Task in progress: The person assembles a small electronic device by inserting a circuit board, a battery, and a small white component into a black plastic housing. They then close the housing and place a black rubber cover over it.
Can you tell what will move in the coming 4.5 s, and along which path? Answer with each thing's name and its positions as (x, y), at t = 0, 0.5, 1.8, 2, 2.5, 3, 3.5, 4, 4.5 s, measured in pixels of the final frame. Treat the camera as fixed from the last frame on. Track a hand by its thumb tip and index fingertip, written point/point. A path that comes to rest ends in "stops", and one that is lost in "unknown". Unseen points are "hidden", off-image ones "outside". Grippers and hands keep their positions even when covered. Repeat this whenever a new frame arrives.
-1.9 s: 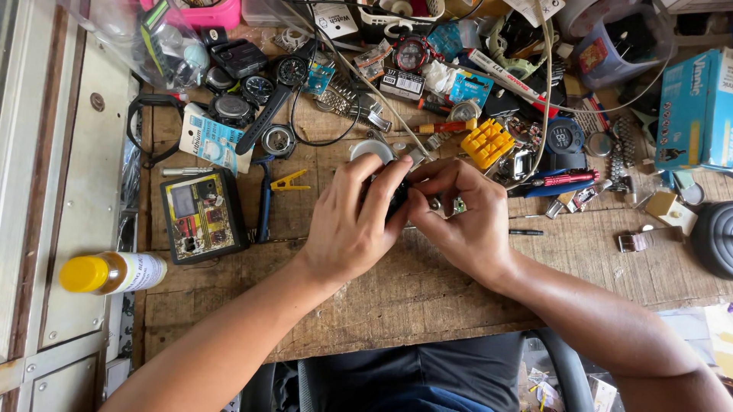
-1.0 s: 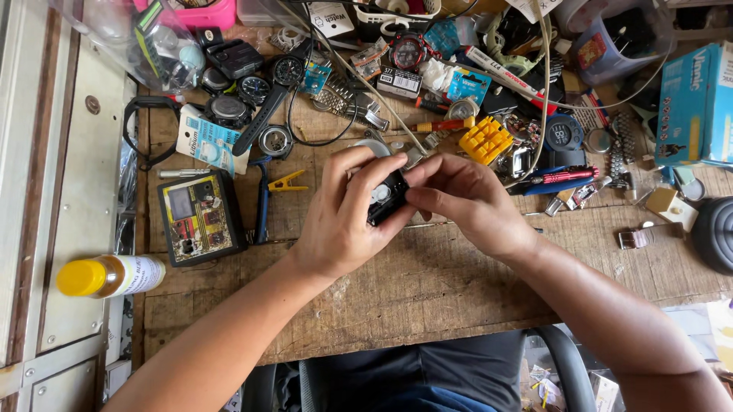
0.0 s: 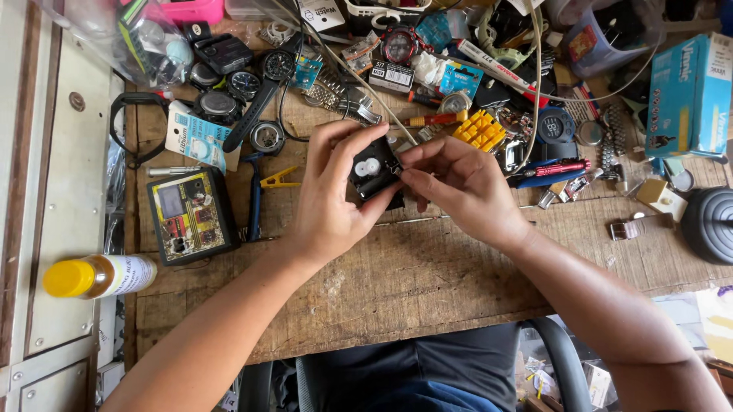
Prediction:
black plastic clock housing with white gears: (373, 169) (380, 177) (382, 185) (383, 187) (379, 181) (361, 160) (341, 133) stops
left hand: (397, 182)/(382, 122) (401, 180)/(390, 132) (407, 175)/(389, 140) (409, 179)/(390, 142) (407, 184)/(379, 137) (389, 167)/(357, 113) (372, 149)/(327, 97) (374, 150)/(338, 104) (375, 150)/(342, 105)
right hand: (410, 180)/(404, 165) (406, 176)/(414, 168) (409, 177)/(413, 174) (412, 182)/(417, 173) (417, 176)/(410, 172) (428, 154)/(426, 146) (460, 192)/(454, 179) (459, 211)/(453, 186) (456, 203)/(450, 184)

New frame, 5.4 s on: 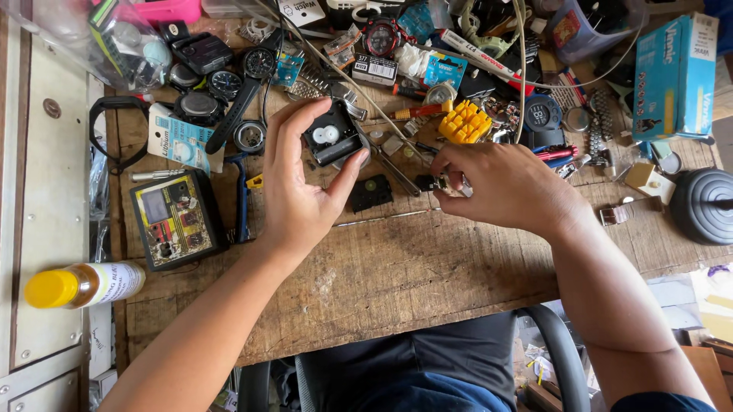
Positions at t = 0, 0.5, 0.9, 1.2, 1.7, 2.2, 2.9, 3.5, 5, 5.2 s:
black plastic clock housing with white gears: (332, 134) (332, 135) (333, 136) (334, 136) (335, 137) (343, 143) (375, 168) (376, 173) stops
small circuit board with copper coil: (442, 182) (442, 176) (420, 166) (419, 166) (418, 165) (417, 165) (403, 162) stops
left hand: (361, 148)/(327, 104) (361, 149)/(329, 105) (361, 148)/(329, 106) (361, 151)/(329, 107) (363, 152)/(330, 106) (374, 160)/(340, 109) (399, 195)/(373, 131) (401, 193)/(379, 137) stops
right hand: (441, 198)/(440, 174) (444, 191)/(435, 168) (415, 179)/(411, 159) (413, 178)/(399, 160) (428, 173)/(423, 162) (422, 176)/(415, 157) (412, 178)/(409, 145) (410, 181)/(406, 152) stops

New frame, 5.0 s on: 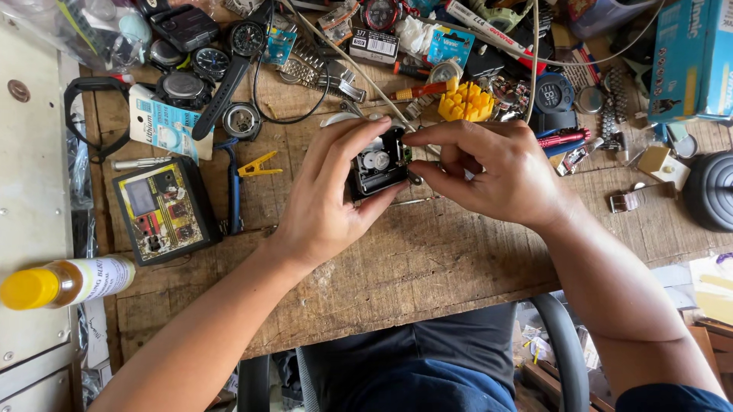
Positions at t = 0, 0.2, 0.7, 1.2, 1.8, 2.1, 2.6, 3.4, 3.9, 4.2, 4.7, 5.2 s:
black plastic clock housing with white gears: (380, 161) (379, 161) (382, 162) (380, 162) (379, 163) (379, 164) (367, 150) stops
small circuit board with copper coil: (407, 154) (407, 154) (429, 139) (437, 132) (442, 133) (442, 133) (439, 140) (443, 149) (440, 166) stops
left hand: (408, 182)/(382, 124) (408, 182)/(383, 124) (411, 185)/(382, 122) (411, 186)/(384, 123) (411, 187)/(384, 123) (411, 189)/(384, 124) (401, 172)/(367, 111) (399, 172)/(367, 111) (399, 173)/(368, 112) stops
right hand: (416, 165)/(412, 137) (415, 165)/(411, 137) (433, 154)/(420, 122) (459, 136)/(426, 123) (464, 135)/(425, 124) (465, 135)/(429, 123) (447, 157)/(439, 132) (444, 164)/(435, 141) (451, 178)/(441, 158) stops

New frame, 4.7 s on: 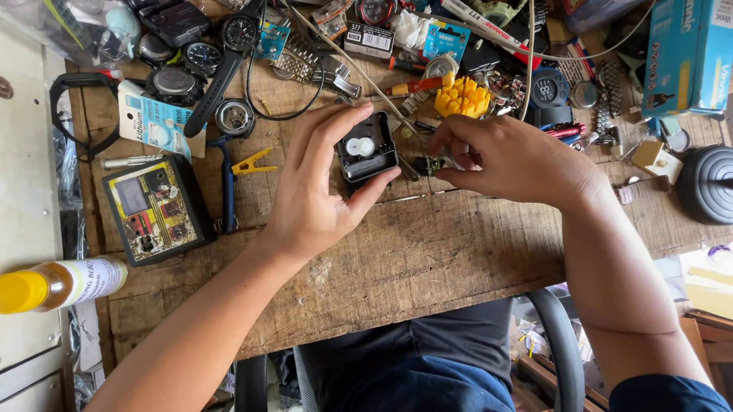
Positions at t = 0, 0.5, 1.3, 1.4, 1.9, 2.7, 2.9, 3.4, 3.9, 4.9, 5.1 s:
small circuit board with copper coil: (435, 162) (436, 162) (439, 140) (438, 137) (428, 130) (423, 128) (418, 126) (420, 127) (421, 127) (425, 142) (418, 146)
left hand: (395, 169)/(366, 107) (396, 170)/(367, 109) (396, 170)/(367, 108) (397, 172)/(368, 109) (397, 172)/(370, 109) (397, 171)/(372, 109) (398, 172)/(373, 111) (397, 170)/(375, 113) (399, 171)/(375, 113) (399, 177)/(384, 117) (400, 180)/(395, 125)
right hand: (443, 178)/(436, 154) (444, 177)/(436, 154) (444, 161)/(440, 130) (440, 153)/(438, 126) (434, 145)/(439, 115) (426, 145)/(432, 112) (426, 142)/(429, 110) (426, 146)/(423, 109) (426, 144)/(434, 101) (437, 162)/(413, 128) (435, 161)/(410, 133)

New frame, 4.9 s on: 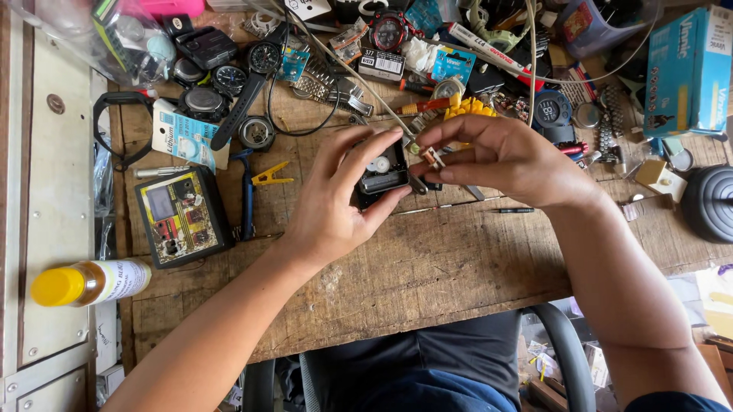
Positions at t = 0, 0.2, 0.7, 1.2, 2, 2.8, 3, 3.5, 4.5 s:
black plastic clock housing with white gears: (381, 167) (382, 170) (391, 177) (398, 185) (400, 189) (400, 190) (399, 188) (397, 183) (396, 182)
small circuit board with copper coil: (432, 158) (426, 162) (427, 164) (430, 183) (424, 187) (421, 185) (420, 183) (414, 179) (410, 180)
left hand: (407, 190)/(394, 135) (409, 193)/(404, 141) (412, 207)/(406, 141) (416, 218)/(415, 153) (417, 221)/(416, 156) (416, 220)/(415, 155) (417, 218)/(413, 152) (414, 213)/(409, 144) (415, 210)/(408, 143)
right hand: (444, 176)/(421, 145) (442, 175)/(418, 150) (446, 166)/(423, 149) (449, 183)/(425, 170) (437, 184)/(424, 181) (427, 181)/(421, 174) (425, 180)/(421, 172) (425, 170)/(413, 166) (412, 187)/(411, 173)

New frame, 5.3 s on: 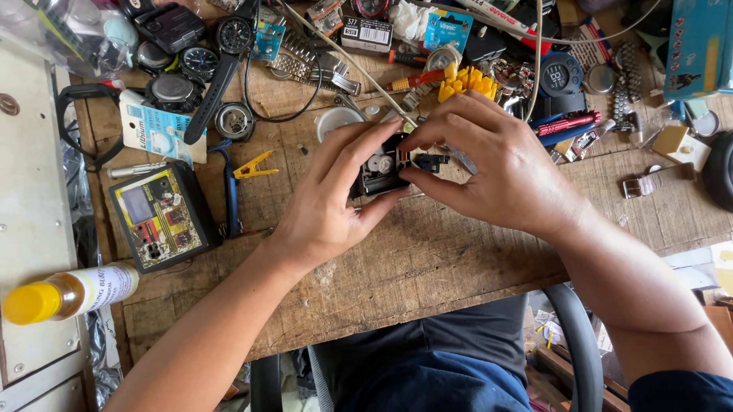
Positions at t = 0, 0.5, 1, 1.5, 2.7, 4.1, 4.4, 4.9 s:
black plastic clock housing with white gears: (384, 166) (385, 166) (387, 167) (386, 165) (381, 164) (359, 142) (360, 144) (371, 152)
small circuit board with copper coil: (403, 157) (402, 156) (404, 154) (404, 155) (401, 153) (374, 129) (376, 133) (386, 141)
small black plastic piece: (429, 162) hidden hidden hidden (429, 161) (428, 114) (438, 108) (419, 115)
left hand: (408, 192)/(391, 123) (410, 192)/(388, 121) (412, 190)/(392, 130) (413, 191)/(384, 125) (411, 188)/(377, 130) (395, 164)/(348, 97) (395, 167)/(354, 98) (403, 181)/(365, 110)
right hand: (403, 170)/(406, 145) (422, 166)/(421, 128) (403, 170)/(412, 134) (415, 155)/(414, 127) (439, 163)/(434, 146) (441, 126)/(443, 103) (437, 116)/(448, 100) (428, 128)/(444, 121)

